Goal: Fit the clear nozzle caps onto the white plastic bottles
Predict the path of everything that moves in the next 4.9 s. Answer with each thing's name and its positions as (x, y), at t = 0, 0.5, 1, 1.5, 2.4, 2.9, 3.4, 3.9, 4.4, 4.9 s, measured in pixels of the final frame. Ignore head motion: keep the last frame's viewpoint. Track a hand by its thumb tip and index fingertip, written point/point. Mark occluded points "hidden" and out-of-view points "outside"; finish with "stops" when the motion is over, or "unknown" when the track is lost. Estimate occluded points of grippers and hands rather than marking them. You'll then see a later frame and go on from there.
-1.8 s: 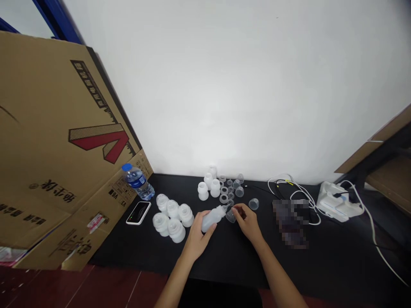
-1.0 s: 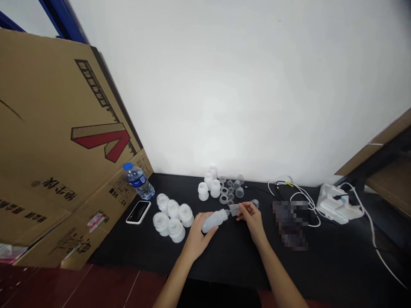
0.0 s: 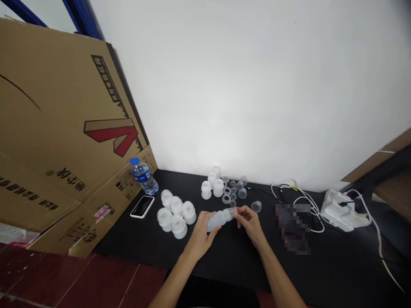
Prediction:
white plastic bottle with nozzle: (218, 220) (222, 221) (222, 221) (216, 216) (207, 209) (205, 210) (198, 204) (190, 200) stops
clear dome cap: (232, 213) (235, 213) (233, 213) (216, 211) (206, 203) (204, 205) (197, 199) (188, 195) stops
translucent screw ring: (226, 198) (226, 198) (226, 198) (226, 198) (226, 198) (226, 209) (226, 212) (220, 215) (220, 217) (220, 218)
left hand: (218, 226)/(217, 213) (220, 228)/(223, 214) (222, 229)/(222, 217) (217, 224)/(213, 211) (218, 229)/(215, 211) (219, 241)/(217, 224) (214, 222)/(207, 207) (215, 221)/(211, 204) (217, 227)/(223, 220) (218, 227)/(222, 219)
right hand: (234, 214)/(238, 214) (235, 215)/(234, 210) (231, 220)/(229, 208) (231, 213)/(227, 209) (228, 213)/(226, 201) (230, 215)/(225, 211) (230, 215)/(226, 213) (226, 220)/(220, 217) (236, 212)/(232, 206) (236, 212)/(230, 200)

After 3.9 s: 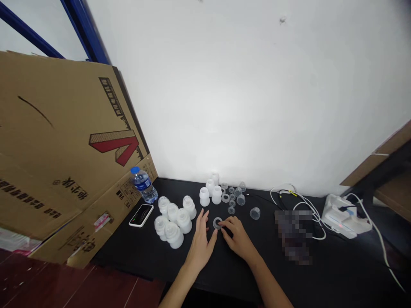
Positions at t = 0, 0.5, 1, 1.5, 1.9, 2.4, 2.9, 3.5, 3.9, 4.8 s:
translucent screw ring: (218, 222) (218, 225) (218, 226) (218, 227) (218, 227) (218, 227) (218, 227) (218, 231) (219, 218) (221, 211)
clear nozzle tip: (231, 210) (231, 210) (231, 210) (231, 213) (231, 213) (232, 213) (231, 214) (232, 219) (231, 218) (228, 223)
left hand: (213, 229)/(209, 211) (215, 235)/(221, 228) (216, 235)/(220, 227) (216, 235)/(220, 227) (215, 235)/(220, 225) (215, 233)/(216, 220) (217, 233)/(212, 218) (218, 236)/(218, 237) (223, 222)/(221, 224) (222, 213)/(225, 213)
right hand: (224, 228)/(218, 224) (234, 219)/(230, 213) (234, 219)/(228, 207) (233, 220)/(229, 210) (233, 221)/(228, 211) (233, 220)/(229, 212) (233, 221)/(229, 212) (234, 218)/(231, 216) (232, 217)/(232, 218) (229, 221)/(229, 221)

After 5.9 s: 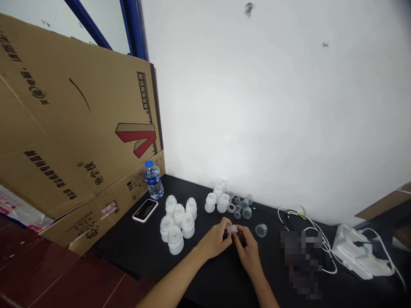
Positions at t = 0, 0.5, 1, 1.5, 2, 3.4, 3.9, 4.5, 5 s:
translucent screw ring: (232, 228) (231, 230) (229, 232) (229, 232) (229, 230) (227, 227) (233, 220) (237, 225) (244, 211)
clear nozzle tip: (233, 231) (232, 230) (231, 230) (231, 229) (231, 226) (231, 223) (237, 218) (241, 223) (248, 212)
white plastic bottle: (211, 203) (211, 203) (211, 203) (211, 203) (211, 203) (211, 203) (210, 203) (215, 215) (222, 214)
left hand: (230, 235)/(232, 228) (226, 230)/(230, 229) (224, 233)/(227, 230) (224, 233)/(227, 231) (229, 231)/(232, 224) (227, 223)/(227, 223) (221, 221)/(222, 208) (223, 218)/(214, 206) (226, 220)/(220, 207)
right hand: (235, 233)/(234, 228) (231, 235)/(231, 237) (230, 238)/(230, 241) (230, 240)/(230, 241) (233, 236)/(231, 233) (241, 221)/(238, 219) (239, 214)/(241, 222) (243, 211)/(244, 228) (252, 209)/(250, 218)

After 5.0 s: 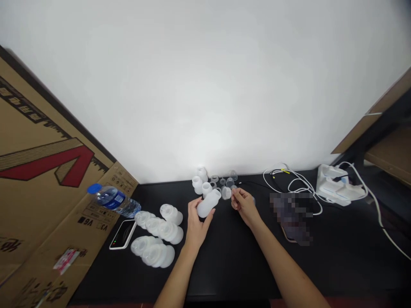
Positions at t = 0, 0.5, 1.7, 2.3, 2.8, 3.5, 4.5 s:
translucent screw ring: (226, 193) (227, 193) (221, 202) (219, 201) (219, 203) (222, 202) (222, 200)
clear nozzle tip: (231, 192) (232, 191) (225, 202) (224, 201) (223, 203) (225, 202) (226, 200)
left hand: (211, 210)/(202, 199) (204, 206)/(194, 196) (200, 206)/(195, 194) (199, 205)/(193, 194) (199, 205)/(193, 194) (202, 206)/(196, 195) (203, 206)/(197, 196)
right hand: (233, 189)/(235, 197) (234, 190)/(237, 196) (225, 196)/(227, 207) (223, 199)/(223, 205) (222, 200)/(223, 209) (225, 195)/(228, 210) (226, 195)/(228, 204)

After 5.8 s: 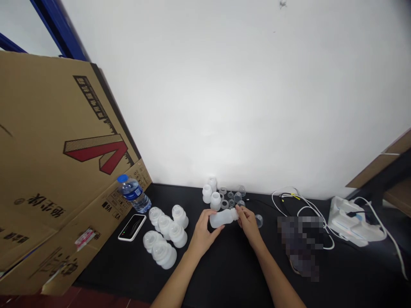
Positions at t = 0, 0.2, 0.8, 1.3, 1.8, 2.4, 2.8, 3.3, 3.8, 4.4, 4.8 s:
translucent screw ring: (234, 214) (234, 214) (233, 214) (232, 213) (231, 214) (228, 215) (227, 210) (227, 210) (226, 209) (228, 214) (228, 215)
clear nozzle tip: (237, 213) (237, 213) (237, 212) (235, 211) (234, 213) (231, 213) (231, 205) (231, 207) (230, 205) (233, 211) (232, 212)
clear dome cap: (241, 204) (241, 204) (241, 204) (241, 204) (241, 204) (241, 204) (241, 204) (239, 214) (240, 210) (235, 211) (233, 213)
right hand: (236, 206)/(241, 219) (236, 206)/(240, 218) (236, 207)/(240, 219) (235, 207)/(233, 210) (232, 207)/(233, 218) (230, 211)/(228, 212) (241, 204)/(241, 199) (236, 211)/(240, 211) (243, 202)/(243, 209) (238, 204)/(237, 209) (236, 207)/(237, 215)

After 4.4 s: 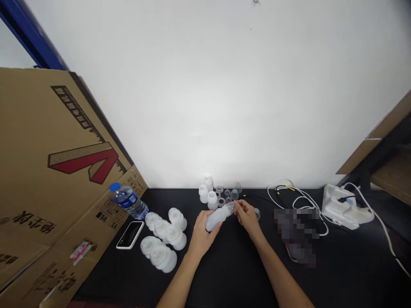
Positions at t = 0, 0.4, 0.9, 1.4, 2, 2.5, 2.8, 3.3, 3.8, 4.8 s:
translucent screw ring: (225, 211) (225, 212) (226, 214) (226, 213) (226, 212) (226, 213) (226, 211) (227, 215) (227, 217) (220, 224)
clear nozzle tip: (230, 208) (229, 210) (229, 212) (230, 210) (230, 210) (229, 210) (230, 208) (232, 213) (230, 214) (220, 222)
white plastic bottle: (216, 218) (216, 219) (216, 222) (217, 220) (217, 220) (216, 219) (217, 219) (219, 220) (219, 223) (220, 228)
clear dome cap: (230, 208) (228, 210) (229, 213) (229, 211) (228, 210) (228, 210) (229, 206) (230, 210) (228, 211) (218, 219)
left hand: (219, 221)/(216, 214) (217, 223)/(215, 216) (218, 225)/(216, 217) (219, 225)/(216, 215) (219, 224)/(217, 214) (219, 224)/(216, 215) (218, 224)/(219, 212) (220, 226)/(220, 213) (221, 228)/(223, 215) (225, 234)/(222, 216)
right hand: (234, 201)/(234, 206) (232, 204)/(234, 211) (231, 205)/(236, 212) (232, 204)/(235, 209) (232, 204)/(235, 209) (232, 204)/(234, 208) (232, 205)/(231, 206) (231, 206)/(236, 214) (230, 209)/(227, 213) (224, 222)/(223, 219)

